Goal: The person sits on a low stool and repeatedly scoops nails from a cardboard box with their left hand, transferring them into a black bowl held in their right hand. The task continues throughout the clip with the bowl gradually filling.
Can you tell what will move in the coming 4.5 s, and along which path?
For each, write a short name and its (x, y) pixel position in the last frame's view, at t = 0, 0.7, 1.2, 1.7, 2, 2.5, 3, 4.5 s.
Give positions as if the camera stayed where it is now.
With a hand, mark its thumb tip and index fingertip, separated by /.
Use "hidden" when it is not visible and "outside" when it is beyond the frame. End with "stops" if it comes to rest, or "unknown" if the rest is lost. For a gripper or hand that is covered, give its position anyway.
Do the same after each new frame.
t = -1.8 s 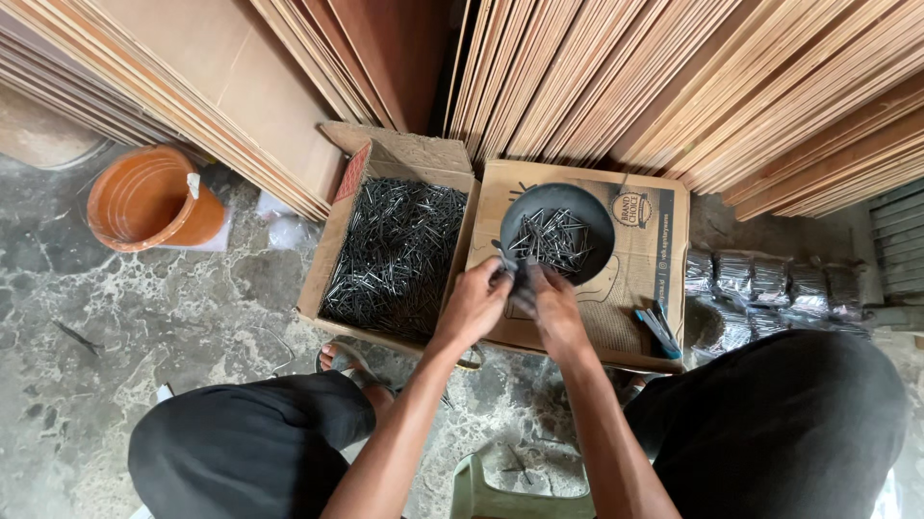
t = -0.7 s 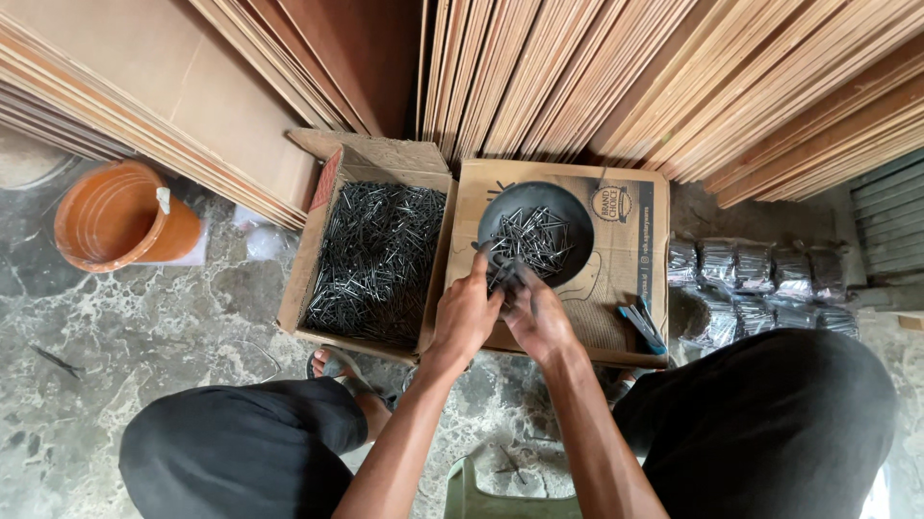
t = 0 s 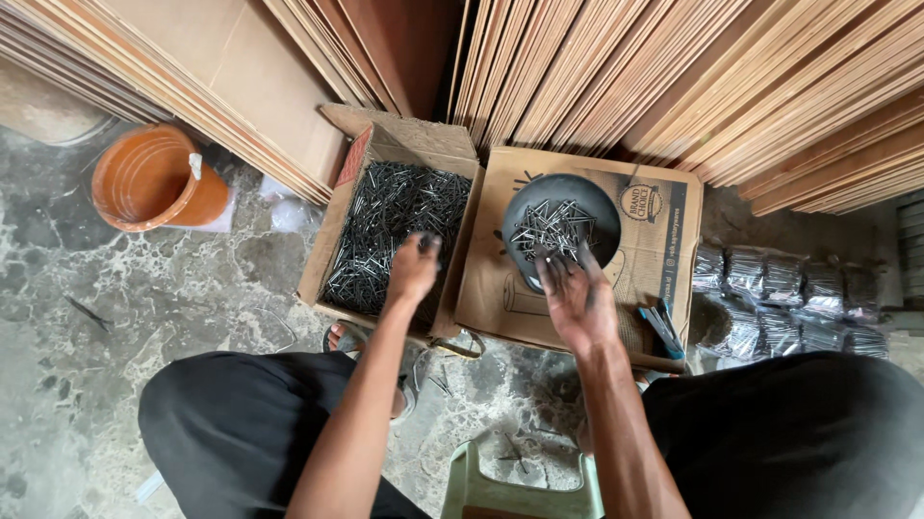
handful of nails: hidden hidden hidden hidden hidden (433, 246) (527, 259) hidden
left hand: (436, 241)/(433, 237) (418, 320)/(418, 318) (425, 315)/(423, 322) (426, 316)/(427, 322) (414, 323)/(415, 324) (445, 251)/(440, 249) (528, 270)/(529, 260) (405, 313)/(403, 313)
right hand: (588, 242)/(555, 246) (511, 262)/(496, 251) (494, 272)/(483, 262) (494, 275)/(484, 266) (496, 277)/(487, 269) (498, 277)/(491, 264) (533, 249)/(533, 248) (520, 257)/(514, 254)

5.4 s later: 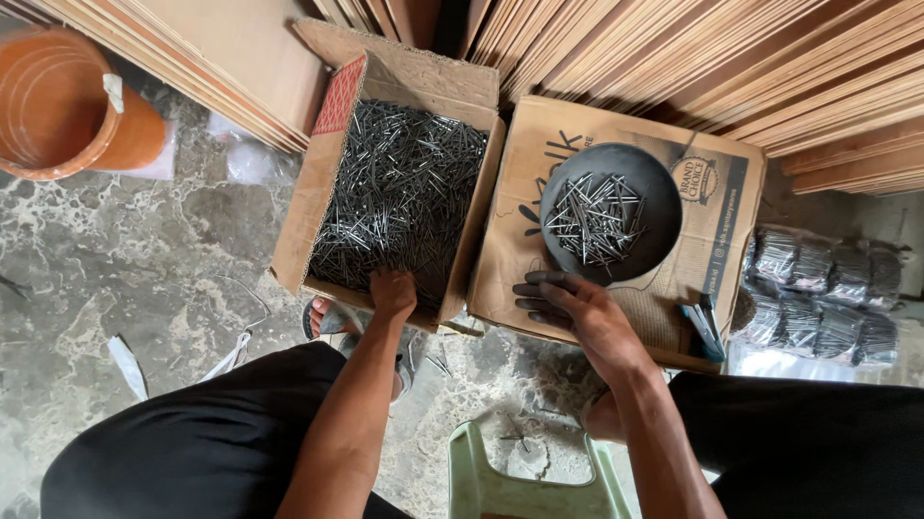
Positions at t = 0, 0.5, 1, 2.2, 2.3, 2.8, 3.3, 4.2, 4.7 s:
handful of nails: hidden hidden hidden (576, 263) (548, 234) (592, 275) hidden hidden hidden
left hand: (407, 287)/(405, 287) (408, 288)/(405, 294) (405, 289)/(405, 297) (563, 265)/(572, 249) (550, 249)/(558, 232) (574, 285)/(595, 269) (554, 221)/(553, 203) (420, 294)/(422, 289) (422, 296)/(425, 300)
right hand: (539, 285)/(526, 271) (542, 295)/(528, 280) (542, 302)/(530, 284) (600, 265)/(602, 264) (613, 266)/(614, 264) (625, 264)/(565, 262) (675, 251)/(611, 240) (546, 288)/(527, 269) (544, 292)/(526, 277)

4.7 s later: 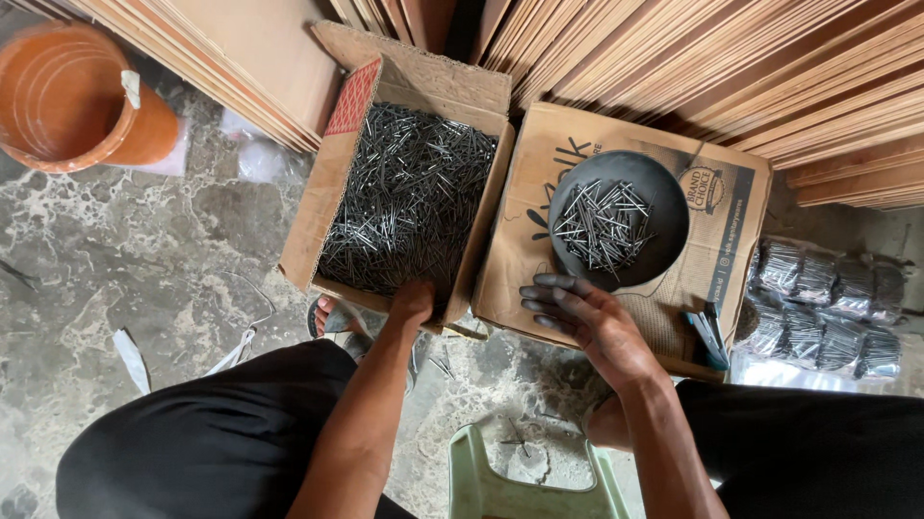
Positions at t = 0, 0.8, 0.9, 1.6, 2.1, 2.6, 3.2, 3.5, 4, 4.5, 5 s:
handful of nails: hidden (417, 255) (430, 237) (617, 267) (616, 256) hidden hidden hidden hidden hidden hidden
left hand: (429, 296)/(431, 300) (429, 269)/(430, 265) (442, 241)/(445, 236) (608, 281)/(616, 263) (606, 262)/(621, 258) (532, 197)/(531, 184) (426, 303)/(427, 301) (434, 300)/(434, 302) (432, 294)/(436, 301) (429, 295)/(431, 302) (483, 231)/(484, 225)
right hand: (557, 293)/(539, 278) (557, 299)/(540, 281) (559, 294)/(541, 280) (662, 260)/(607, 252) (684, 254)/(621, 245) (704, 258)/(636, 242) (685, 237)/(620, 224) (647, 240)/(610, 235) (552, 287)/(532, 272) (559, 291)/(542, 276) (560, 287)/(547, 271)

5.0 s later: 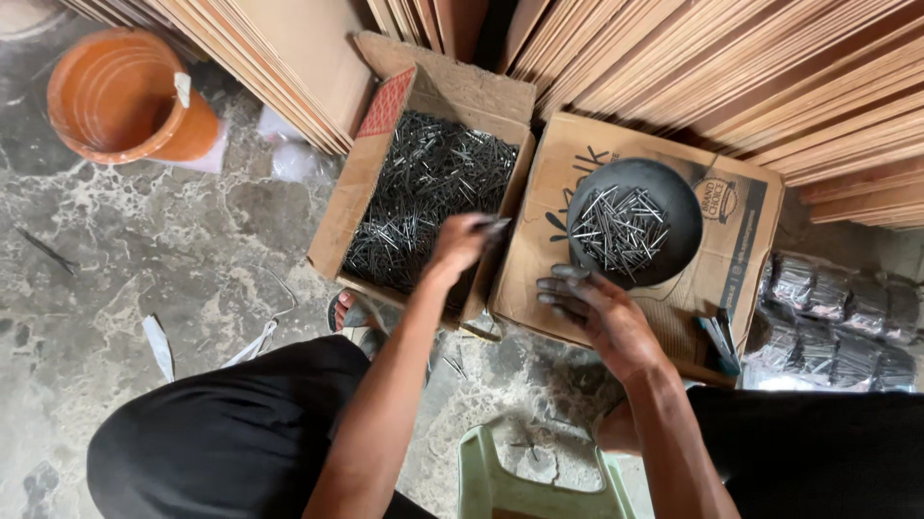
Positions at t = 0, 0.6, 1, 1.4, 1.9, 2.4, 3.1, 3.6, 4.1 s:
handful of nails: (492, 226) (613, 242) hidden hidden hidden hidden hidden hidden hidden
handful of nails: hidden hidden hidden hidden hidden (425, 270) (611, 259) (625, 260) (618, 250)
left hand: (498, 231)/(499, 225) (605, 243)/(609, 220) (441, 275)/(443, 273) (426, 305)/(427, 304) (433, 296)/(436, 297) (432, 290)/(433, 288) (591, 272)/(612, 257) (604, 272)/(626, 247) (600, 255)/(620, 246)
right hand: (569, 281)/(558, 267) (678, 251)/(626, 249) (661, 248)/(628, 237) (620, 258)/(597, 238) (597, 264)/(576, 246) (597, 270)/(576, 253) (622, 259)/(594, 247) (646, 242)/(624, 264) (654, 244)/(614, 251)

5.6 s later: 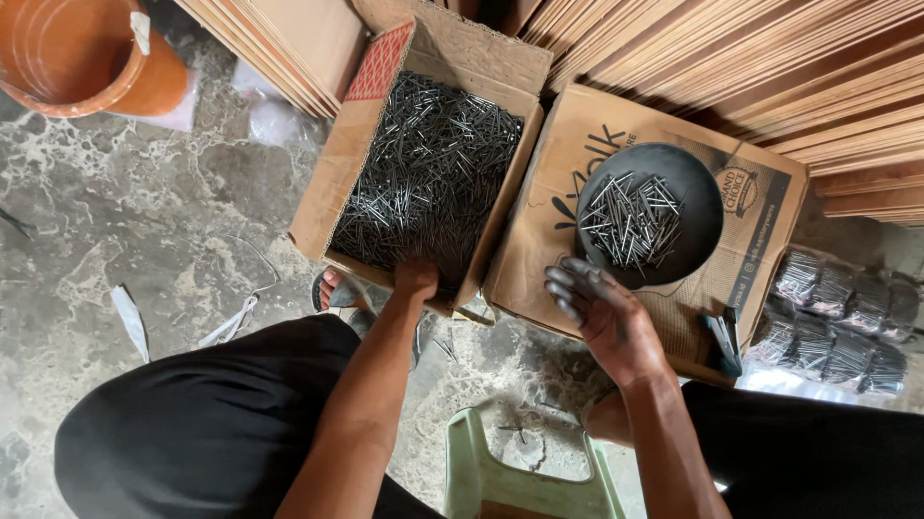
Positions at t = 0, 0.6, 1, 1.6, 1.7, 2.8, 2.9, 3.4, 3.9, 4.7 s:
handful of nails: hidden hidden hidden hidden hidden hidden hidden (422, 247) (608, 267) hidden
left hand: (432, 277)/(429, 278) (432, 276)/(435, 279) (437, 275)/(433, 279) (440, 276)/(441, 285) (440, 276)/(442, 282) (446, 286)/(450, 286) (444, 289)/(448, 288) (436, 260)/(432, 256) (604, 278)/(615, 263) (429, 281)/(431, 269)
right hand: (590, 277)/(569, 258) (591, 278)/(569, 259) (590, 281)/(565, 261) (588, 281)/(564, 262) (588, 281)/(564, 262) (585, 278)/(560, 261) (586, 278)/(561, 260) (586, 283)/(562, 262) (630, 273)/(607, 259) (614, 279)/(597, 252)

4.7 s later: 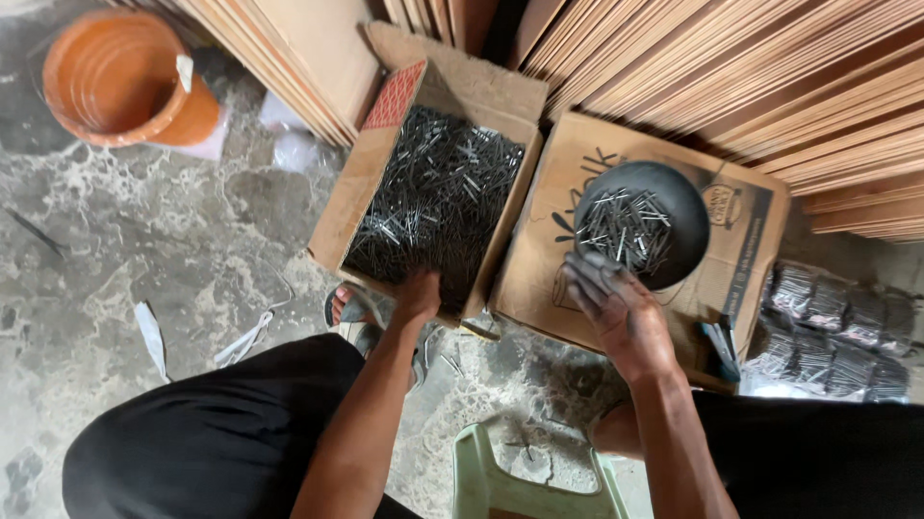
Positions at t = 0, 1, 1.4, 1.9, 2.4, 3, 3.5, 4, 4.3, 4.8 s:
handful of nails: hidden hidden (424, 263) (523, 237) (608, 249) hidden hidden hidden hidden hidden
handful of nails: hidden hidden hidden hidden hidden hidden hidden hidden (424, 264) (543, 229)
left hand: (436, 295)/(438, 284) (446, 292)/(447, 298) (437, 277)/(439, 279) (522, 245)/(520, 231) (618, 255)/(614, 226) (428, 279)/(430, 254) (431, 278)/(433, 288) (436, 285)/(438, 288) (436, 285)/(435, 285) (548, 238)/(553, 227)
right hand: (604, 274)/(589, 252) (553, 289)/(542, 274) (551, 289)/(539, 276) (564, 277)/(557, 261) (659, 253)/(634, 253) (576, 270)/(565, 253) (563, 274)/(550, 259) (561, 278)/(547, 263) (562, 279)/(548, 264) (578, 262)/(556, 252)

